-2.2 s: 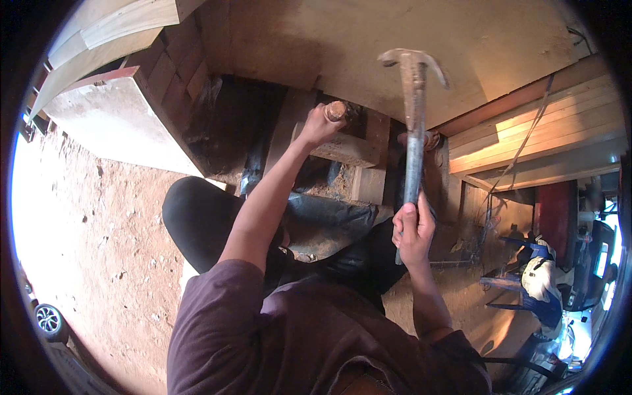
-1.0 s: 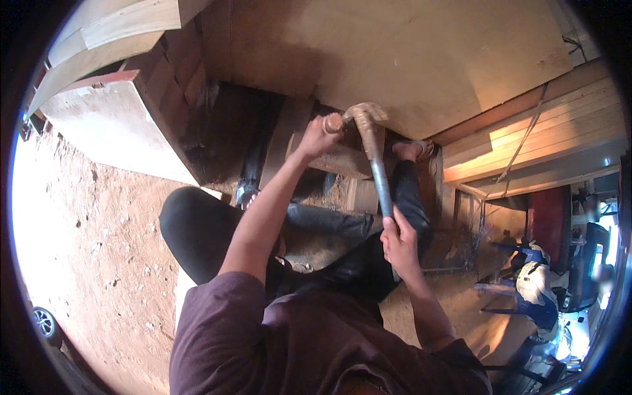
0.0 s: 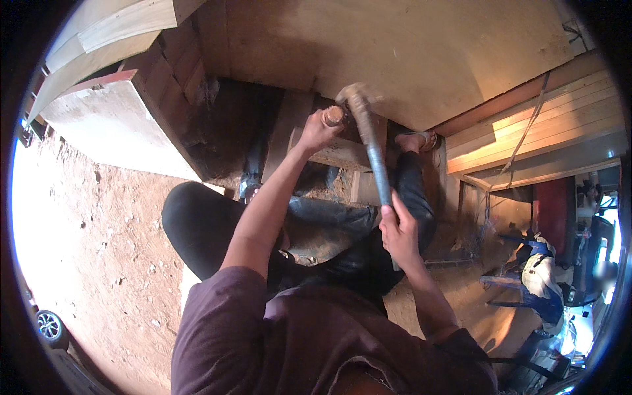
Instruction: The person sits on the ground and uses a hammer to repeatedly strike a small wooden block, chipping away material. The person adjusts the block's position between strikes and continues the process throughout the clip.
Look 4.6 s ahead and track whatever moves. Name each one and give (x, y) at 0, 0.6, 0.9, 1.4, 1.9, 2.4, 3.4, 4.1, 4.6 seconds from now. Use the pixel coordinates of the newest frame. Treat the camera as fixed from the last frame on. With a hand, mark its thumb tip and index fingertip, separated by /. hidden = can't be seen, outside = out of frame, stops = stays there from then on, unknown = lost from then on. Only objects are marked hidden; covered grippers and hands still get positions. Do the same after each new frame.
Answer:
claw hammer with metal handle: (375, 160) (421, 154) (374, 168) (370, 168) (373, 168) (386, 153) (376, 182) stops
wooden-handled chisel: (332, 118) (331, 120) (328, 122) (326, 124) (327, 124) (327, 122) (296, 124) (228, 131) (276, 93)
left hand: (342, 128)/(338, 121) (340, 128)/(335, 121) (339, 128)/(334, 122) (336, 130)/(327, 120) (336, 131)/(333, 120) (344, 127)/(333, 103) (303, 115)/(295, 114) (246, 117)/(243, 121) (292, 98)/(277, 90)
right hand: (385, 207)/(392, 184) (409, 208)/(406, 194) (385, 209)/(386, 196) (382, 210)/(384, 196) (381, 209)/(383, 192) (385, 174)/(394, 169) (341, 158)/(350, 144) (338, 154)/(345, 138) (340, 157)/(346, 140)

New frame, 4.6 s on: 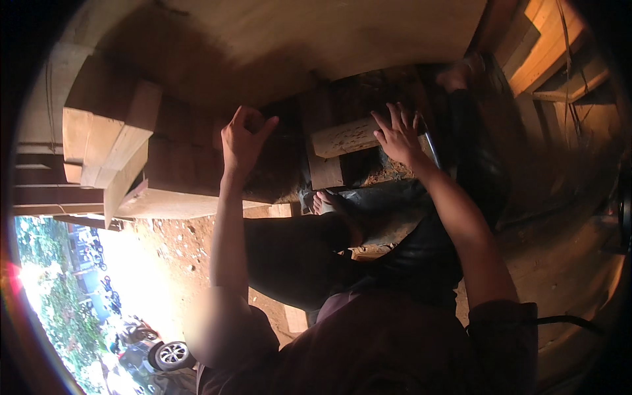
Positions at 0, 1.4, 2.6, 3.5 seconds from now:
wooden-handled chisel: (256, 124) (256, 138) (303, 127) (307, 132)
small wooden block: (355, 135) (369, 132) stops
left hand: (272, 119)/(257, 120) (269, 128)/(251, 125) (315, 124)/(305, 110) (312, 127)/(307, 123)
right hand: (376, 134)/(372, 113) (355, 132)/(356, 127) (414, 153)/(423, 141) (404, 152)/(404, 144)

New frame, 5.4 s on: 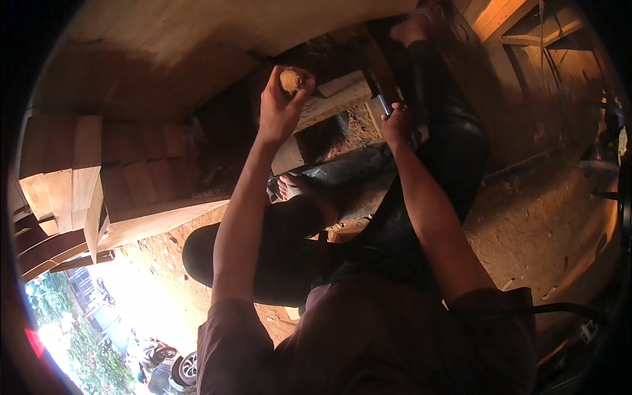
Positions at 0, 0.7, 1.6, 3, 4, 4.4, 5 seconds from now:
claw hammer with metal handle: (384, 104) (384, 102) (381, 76) (399, 86) (388, 93) (402, 95) (385, 111)
wooden-handled chisel: (295, 84) (293, 86) (304, 89) (303, 74) (313, 75) (315, 73) (320, 75)
left hand: (311, 81)/(302, 76) (307, 84)/(298, 79) (324, 84)/(318, 84) (324, 72)/(319, 71) (333, 78)/(326, 77) (333, 76)/(329, 73) (336, 76)/(330, 70)
right hand: (383, 115)/(393, 104) (383, 111)/(393, 101) (387, 99)/(393, 98) (434, 162)/(434, 158) (422, 165)/(428, 159) (437, 187)/(439, 142) (437, 183)/(438, 138)

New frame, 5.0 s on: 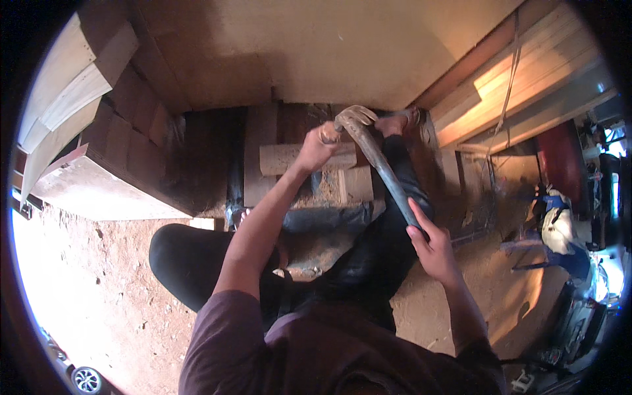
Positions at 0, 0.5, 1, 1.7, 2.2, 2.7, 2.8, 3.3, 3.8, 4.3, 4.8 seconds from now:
claw hammer with metal handle: (386, 176) (389, 168) (407, 160) (393, 174) (378, 178) (376, 176) (397, 165) (428, 156) (431, 148) (431, 152) (440, 155)
right hand: (410, 229)/(414, 201) (407, 230)/(414, 198) (414, 228)/(423, 197) (402, 228)/(416, 198) (399, 228)/(410, 197) (393, 223)/(403, 193) (404, 226)/(413, 198) (421, 225)/(434, 195) stops

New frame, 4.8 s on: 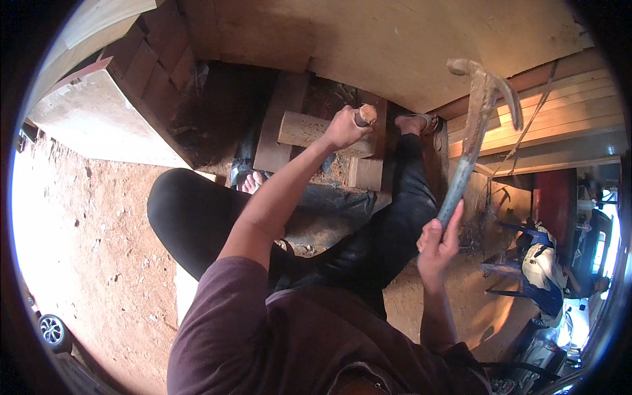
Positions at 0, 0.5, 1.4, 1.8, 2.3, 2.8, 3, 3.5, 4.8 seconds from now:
claw hammer with metal handle: (465, 163) (458, 158) (375, 158) (378, 163) (384, 173) stops
wooden-handled chisel: (363, 117) (362, 116) (349, 119) (343, 124) (335, 126) (331, 126) (332, 129) (328, 131) (291, 125)
left hand: (370, 129)/(365, 120) (369, 129)/(361, 117) (359, 132)/(354, 116) (346, 121)/(338, 119) (328, 129)/(326, 122) (325, 121)/(326, 122) (323, 124)/(325, 121) (315, 127)/(315, 122) (283, 138)/(283, 125)
right hand: (430, 221)/(451, 199) (429, 219)/(446, 196) (367, 168)/(373, 162) (363, 167)/(381, 156) (333, 154)/(346, 126) (331, 153)/(347, 126) (331, 154)/(345, 126) (334, 153)/(347, 127) (336, 149)/(343, 120)

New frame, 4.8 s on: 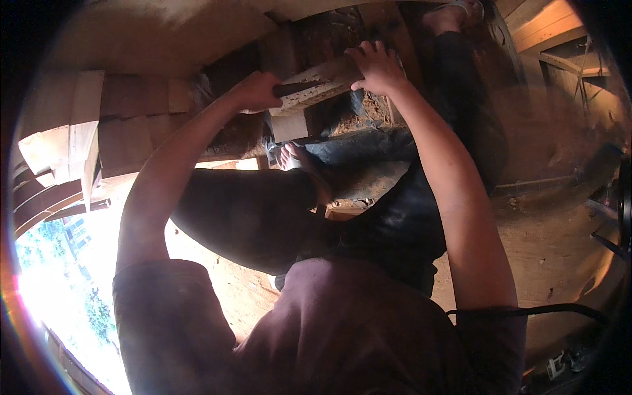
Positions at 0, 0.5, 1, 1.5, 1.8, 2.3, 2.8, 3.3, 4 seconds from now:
wooden-handled chisel: (286, 89) (294, 80) hidden hidden hidden hidden (289, 90) (284, 63) (263, 35)
left hand: (280, 107)/(281, 92) (291, 92)/(281, 79) (323, 77)/(331, 64) (350, 74)/(346, 57) (366, 59)/(356, 51) (315, 73)/(314, 71) (291, 103)/(287, 86) (288, 75)/(283, 54) (281, 40)/(272, 24)
right hand: (357, 85)/(348, 50) (359, 85)/(350, 48) (358, 87)/(352, 49) (354, 90)/(351, 63) (347, 76)/(350, 49) (350, 86)/(348, 44) unknown

